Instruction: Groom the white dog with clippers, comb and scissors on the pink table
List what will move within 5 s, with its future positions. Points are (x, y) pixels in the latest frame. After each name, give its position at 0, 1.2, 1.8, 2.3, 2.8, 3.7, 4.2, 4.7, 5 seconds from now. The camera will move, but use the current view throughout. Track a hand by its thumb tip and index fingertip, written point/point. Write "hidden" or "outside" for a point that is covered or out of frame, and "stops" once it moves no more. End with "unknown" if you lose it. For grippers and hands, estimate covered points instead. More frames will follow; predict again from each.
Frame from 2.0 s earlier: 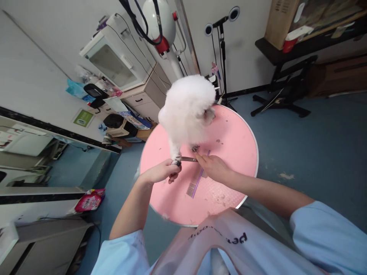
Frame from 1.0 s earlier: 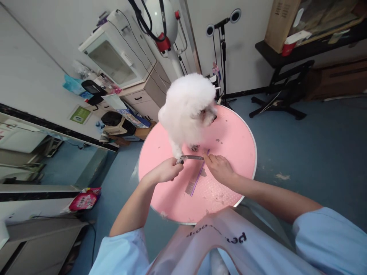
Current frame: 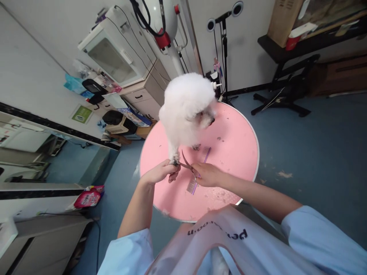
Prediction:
curved metal scissors: (190, 167) (189, 163) (188, 174) (188, 176) (187, 175) (191, 178) (193, 171) (196, 195) (221, 177)
purple grooming comb: (197, 173) (197, 173) (197, 173) (197, 173) (197, 173) (197, 173) (197, 173) (200, 170) (232, 161)
left hand: (177, 171)/(173, 174) (177, 173)/(172, 177) (175, 171)/(172, 175) (176, 170)/(172, 175) (175, 170)/(172, 175) (174, 173)/(170, 178) (174, 174)/(170, 176) (167, 153)/(168, 161) (168, 149)/(172, 154)
right hand: (199, 177)/(193, 174) (202, 167)/(194, 166) (190, 188)/(186, 179) (190, 190)/(185, 178) (190, 190)/(184, 179) (201, 187)/(196, 188) (206, 178)/(198, 177) (201, 187)/(200, 185) (228, 178)/(234, 175)

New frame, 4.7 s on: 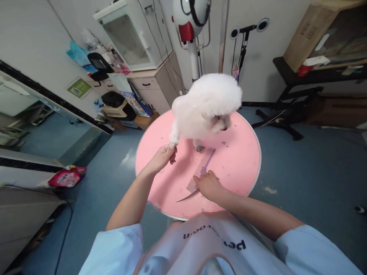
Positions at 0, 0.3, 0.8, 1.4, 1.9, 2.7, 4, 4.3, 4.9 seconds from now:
curved metal scissors: (192, 194) (219, 181) (233, 174) (204, 154) (211, 157) (193, 147) (193, 147) (195, 147) (195, 151)
purple grooming comb: (202, 170) (234, 167) (241, 171) (203, 153) (200, 167) (211, 186) stops
white fluffy dog: (201, 109) (198, 109) (196, 112) (199, 110) (192, 111) (182, 118) (181, 113) (182, 113) (189, 110)
left hand: (176, 145)/(174, 154) (177, 142)/(179, 148) (172, 140)/(175, 144) (170, 136)/(174, 142) (161, 136)/(167, 140) (154, 130)/(157, 134) (154, 131)/(156, 136) stops
right hand: (198, 187)/(197, 185) (227, 183)/(232, 181) (238, 180)/(244, 175) (195, 146)/(195, 146) (195, 161)/(198, 166) (197, 159)/(193, 152) (195, 161)/(193, 153) stops

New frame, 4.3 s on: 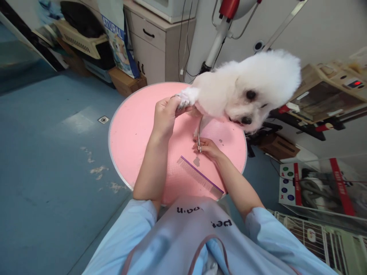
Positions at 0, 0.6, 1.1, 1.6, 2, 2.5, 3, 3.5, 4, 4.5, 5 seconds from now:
curved metal scissors: (199, 135) (198, 139) (199, 140) (198, 144) (198, 150) (197, 147) (198, 147) (198, 156) (199, 156) (198, 157) (215, 158)
white fluffy dog: (235, 92) (238, 92) (242, 95) (243, 100) (242, 97) (240, 96) (239, 98) (237, 99) stops
right hand: (197, 150)/(194, 141) (197, 152)/(193, 143) (198, 154)/(194, 146) (197, 155)/(194, 148) (198, 159)/(194, 152) (198, 161)/(193, 153) (197, 159)/(194, 152) (203, 166)/(195, 160) (204, 168)/(195, 161) (202, 168)/(194, 160) (226, 163)/(212, 163)

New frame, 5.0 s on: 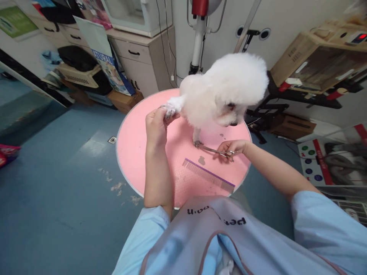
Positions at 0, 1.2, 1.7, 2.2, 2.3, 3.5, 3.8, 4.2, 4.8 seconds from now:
curved metal scissors: (218, 153) (176, 199) (252, 184) (251, 180) (253, 181) (213, 165) (219, 156) (219, 158) (216, 160)
purple grooming comb: (209, 175) (166, 182) (246, 167) (244, 159) (245, 160) (204, 170) stops
white fluffy dog: (217, 94) (206, 102) (208, 98) (210, 95) (209, 94) (208, 87) (208, 86) (211, 87) (214, 86)
left hand: (167, 104)/(169, 114) (189, 136)/(185, 144) unknown
right hand: (229, 156)/(216, 159) (187, 195)/(182, 189) (249, 187)/(248, 195) (245, 178)/(240, 181) (246, 179)/(240, 180) (212, 178)/(213, 179) (227, 167)/(212, 163) (222, 167)/(216, 167) (216, 170)/(208, 163)

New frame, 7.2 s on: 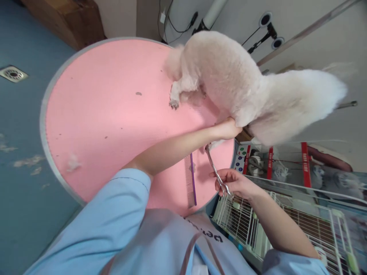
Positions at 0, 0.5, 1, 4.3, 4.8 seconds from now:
curved metal scissors: (217, 176) (212, 176) (202, 183) (182, 158) (201, 163)
purple grooming comb: (191, 178) (191, 178) (191, 178) (177, 152) (194, 190)
white fluffy dog: hidden hidden (250, 93) (222, 104) (243, 104)
right hand: (224, 191)/(210, 179) (216, 191)/(207, 177) (199, 197)/(200, 190) (195, 151)/(191, 152) (200, 173)/(197, 173)

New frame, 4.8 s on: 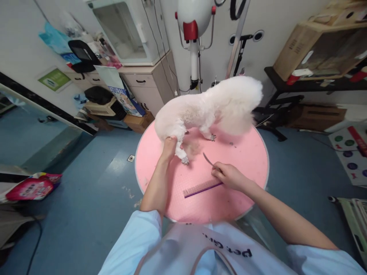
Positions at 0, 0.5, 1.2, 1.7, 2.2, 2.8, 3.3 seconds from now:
curved metal scissors: (212, 164) (212, 157) (200, 151) (203, 149) (201, 151) (192, 162) (192, 156)
white fluffy dog: (206, 111) (208, 103) (210, 99) (210, 98) (211, 98) (214, 97) (214, 96)
left hand: (174, 135)/(181, 144) (176, 128)/(186, 136) (176, 125)/(185, 135) (181, 124)/(186, 136) (177, 123)/(186, 132) (186, 127)/(186, 125) (189, 125)/(184, 126)
right hand: (214, 172)/(213, 174) (208, 165)/(209, 168) (209, 151)/(206, 152) (213, 147)/(211, 148) (212, 153)/(208, 154) (194, 168)/(191, 163) (193, 159)/(191, 157)

